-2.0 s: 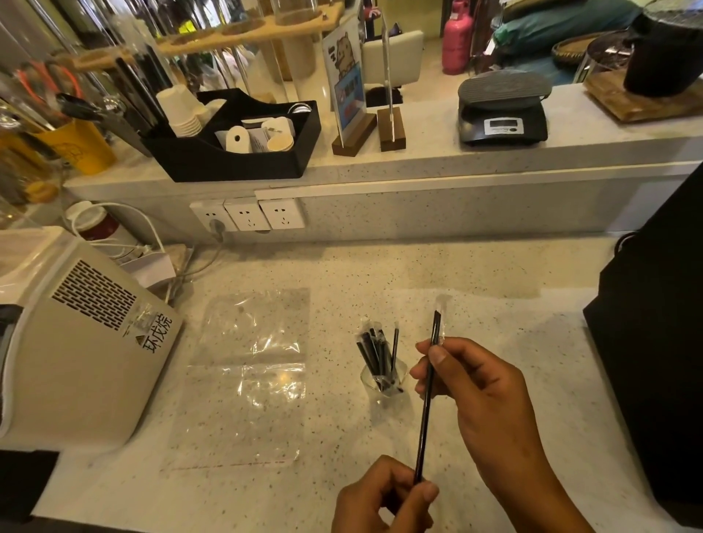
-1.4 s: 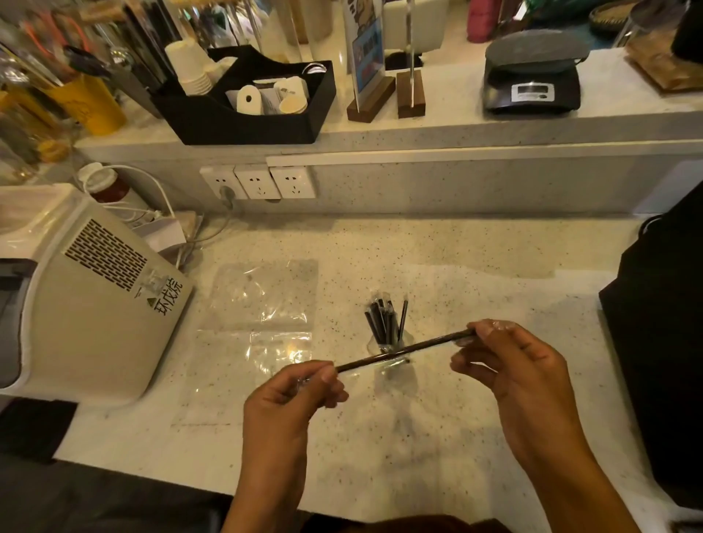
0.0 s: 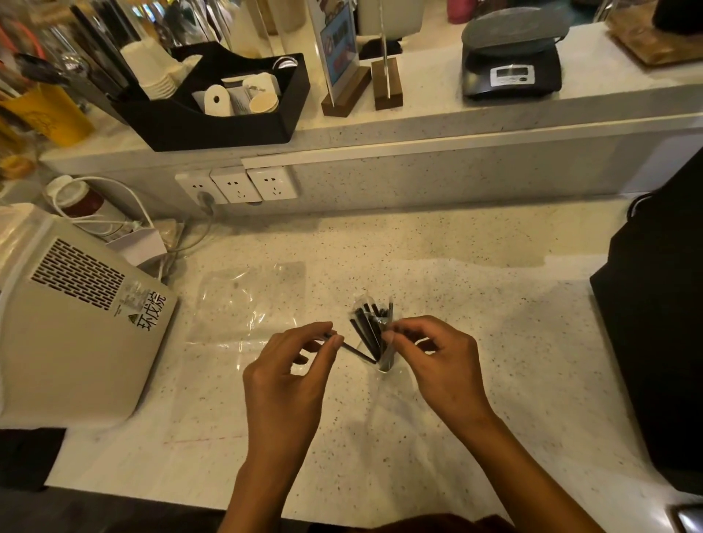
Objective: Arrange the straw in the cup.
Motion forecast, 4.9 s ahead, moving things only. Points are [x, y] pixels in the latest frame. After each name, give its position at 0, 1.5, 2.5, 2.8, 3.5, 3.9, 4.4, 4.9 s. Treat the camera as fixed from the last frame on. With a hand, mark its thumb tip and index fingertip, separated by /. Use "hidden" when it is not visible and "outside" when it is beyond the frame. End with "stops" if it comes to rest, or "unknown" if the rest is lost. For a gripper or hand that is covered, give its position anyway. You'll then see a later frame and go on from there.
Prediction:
black wrapped straw: hidden [385, 298] [315, 269] [357, 293] [400, 286] [461, 285] [409, 339] hidden
black wrapped straw: hidden hidden [359, 344] [359, 344] [359, 344] [359, 344] [353, 335] [349, 323]
left hand: [340, 341]/[336, 325] [387, 255]/[387, 246] [233, 237]/[246, 228] [276, 261]/[286, 248] [317, 293]/[326, 281] [357, 336]/[344, 311] [342, 308]/[341, 309] [338, 294]/[333, 297]
right hand: [388, 332]/[389, 322] [407, 282]/[400, 277] [386, 343]/[392, 338] [396, 328]/[406, 310] [484, 284]/[462, 277] [554, 262]/[527, 259] [422, 326]/[411, 321] [374, 345]/[374, 345]

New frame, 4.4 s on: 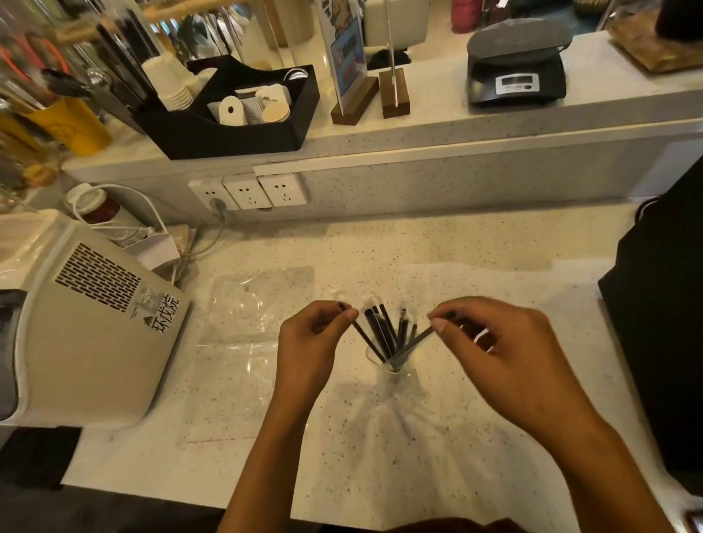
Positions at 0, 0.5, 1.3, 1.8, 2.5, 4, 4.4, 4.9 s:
black wrapped straw: [364, 335] [360, 324] [301, 293] [302, 308] [361, 304] hidden hidden hidden
left hand: [353, 309]/[351, 310] [349, 296]/[344, 298] [230, 255]/[236, 241] [176, 274]/[194, 249] [228, 324]/[252, 313] [396, 333]/[387, 301] [396, 326]/[398, 313] [395, 323]/[395, 312]
right hand: [433, 325]/[421, 320] [384, 346]/[384, 346] [375, 346]/[379, 332] [398, 358]/[393, 342] [472, 299]/[459, 291] [413, 333]/[417, 341] [405, 323]/[405, 314] [412, 283]/[407, 278]

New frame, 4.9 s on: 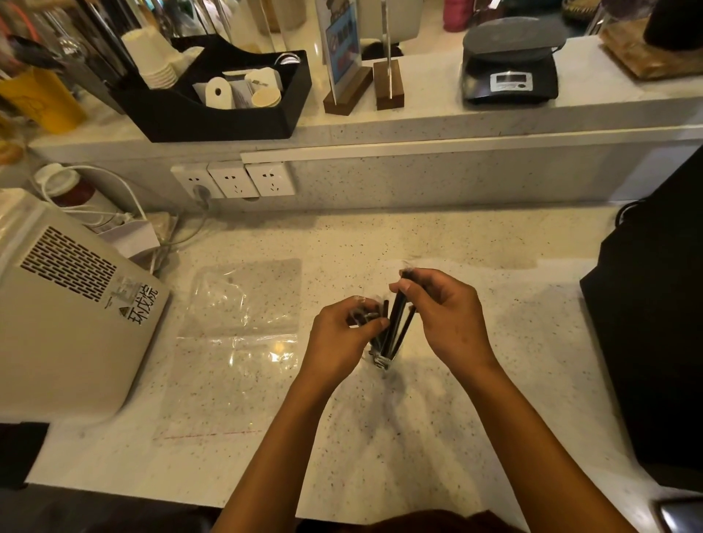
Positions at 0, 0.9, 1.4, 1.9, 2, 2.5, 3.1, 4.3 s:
bunch of black wrapped straws: [388, 327] [375, 315] [377, 316] [378, 320] [378, 321] [379, 330] [374, 331] [374, 329]
left hand: [384, 318]/[384, 306] [371, 276]/[375, 277] [372, 282]/[375, 282] [368, 287]/[378, 278] [369, 289]/[376, 280] [378, 318]/[373, 307] [365, 299]/[362, 302] [357, 293]/[362, 284]
right hand: [402, 278]/[398, 272] [377, 275]/[378, 270] [379, 264]/[383, 270] [364, 282]/[372, 263] [367, 283]/[371, 269] [378, 299]/[379, 302] [383, 313]/[385, 316] [378, 322]/[384, 326]

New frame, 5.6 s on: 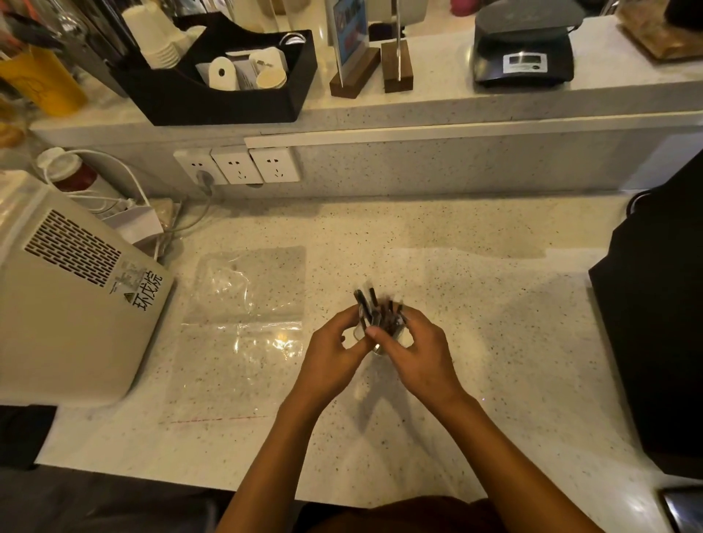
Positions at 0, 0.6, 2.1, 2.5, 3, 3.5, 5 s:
bunch of black wrapped straws: [379, 319] [384, 294] [383, 285] [382, 285] [380, 292] [386, 307] [425, 241]
clear cup: [378, 346] [378, 346] [378, 346] [378, 346] [378, 346] [378, 346] [427, 266]
left hand: [379, 329]/[377, 304] [382, 278]/[385, 265] [367, 271]/[377, 258] [367, 270]/[378, 254] [367, 277]/[376, 259] [384, 322]/[375, 289] [433, 260]/[419, 260]
right hand: [369, 325]/[371, 303] [376, 269]/[370, 275] [384, 254]/[377, 252] [383, 254]/[375, 253] [376, 260]/[370, 255] [348, 312]/[362, 282] [411, 256]/[433, 218]

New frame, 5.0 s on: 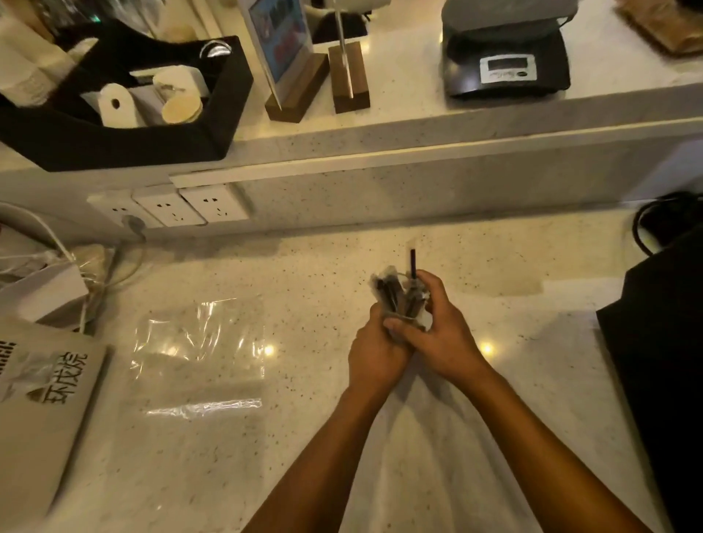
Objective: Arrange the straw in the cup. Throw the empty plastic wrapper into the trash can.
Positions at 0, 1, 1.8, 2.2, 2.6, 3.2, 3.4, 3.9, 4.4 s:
bunch of black wrapped straws: [400, 299] [411, 270] stops
clear cup: [404, 327] [416, 286] stops
clear plastic wrapper: [178, 430] [178, 430] [178, 430] [182, 409] [179, 407] [179, 413] [179, 420] [134, 422] [189, 453]
left hand: [411, 317]/[396, 312] [366, 512]/[365, 465] [125, 495]/[114, 480] [145, 439]/[121, 405] [140, 425]/[124, 389] [174, 433]/[178, 378] [167, 410]/[173, 400] [105, 402]/[104, 409] [153, 453]/[157, 471]
right hand: [383, 320]/[408, 269] [383, 474]/[391, 421] [249, 442]/[250, 412] [229, 408]/[253, 371] [236, 407]/[242, 369] [216, 417]/[204, 387] [215, 418]/[200, 387] [204, 376]/[206, 338] [244, 459]/[269, 446]

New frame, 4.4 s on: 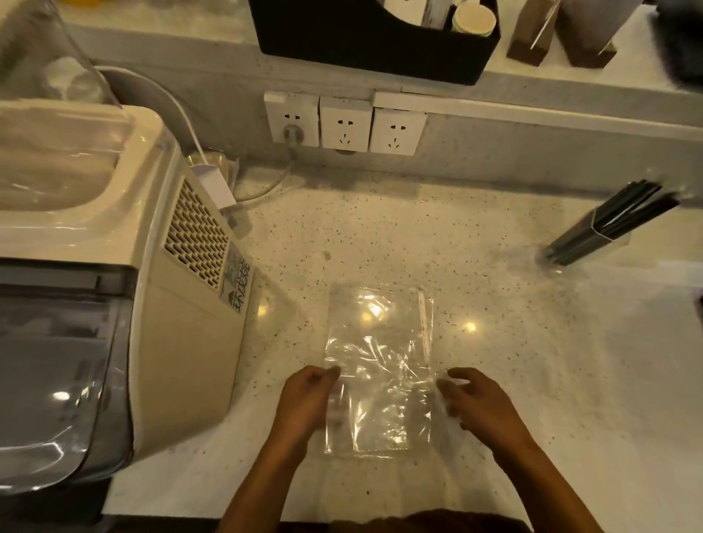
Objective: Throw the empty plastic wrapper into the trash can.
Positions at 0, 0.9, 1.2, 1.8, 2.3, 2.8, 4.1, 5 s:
clear plastic wrapper: [380, 370] [375, 409] [375, 414] [380, 382] [408, 456] outside outside [573, 507]
left hand: [335, 369]/[338, 385] [336, 403]/[346, 398] [327, 395]/[337, 403] [320, 389]/[337, 380] [324, 398]/[348, 400] outside outside [562, 484]/[553, 482]
right hand: [440, 377]/[445, 370] [418, 371]/[408, 392] [415, 389]/[411, 399] [434, 392]/[423, 382] [463, 420]/[455, 406] outside outside [567, 520]/[558, 519]

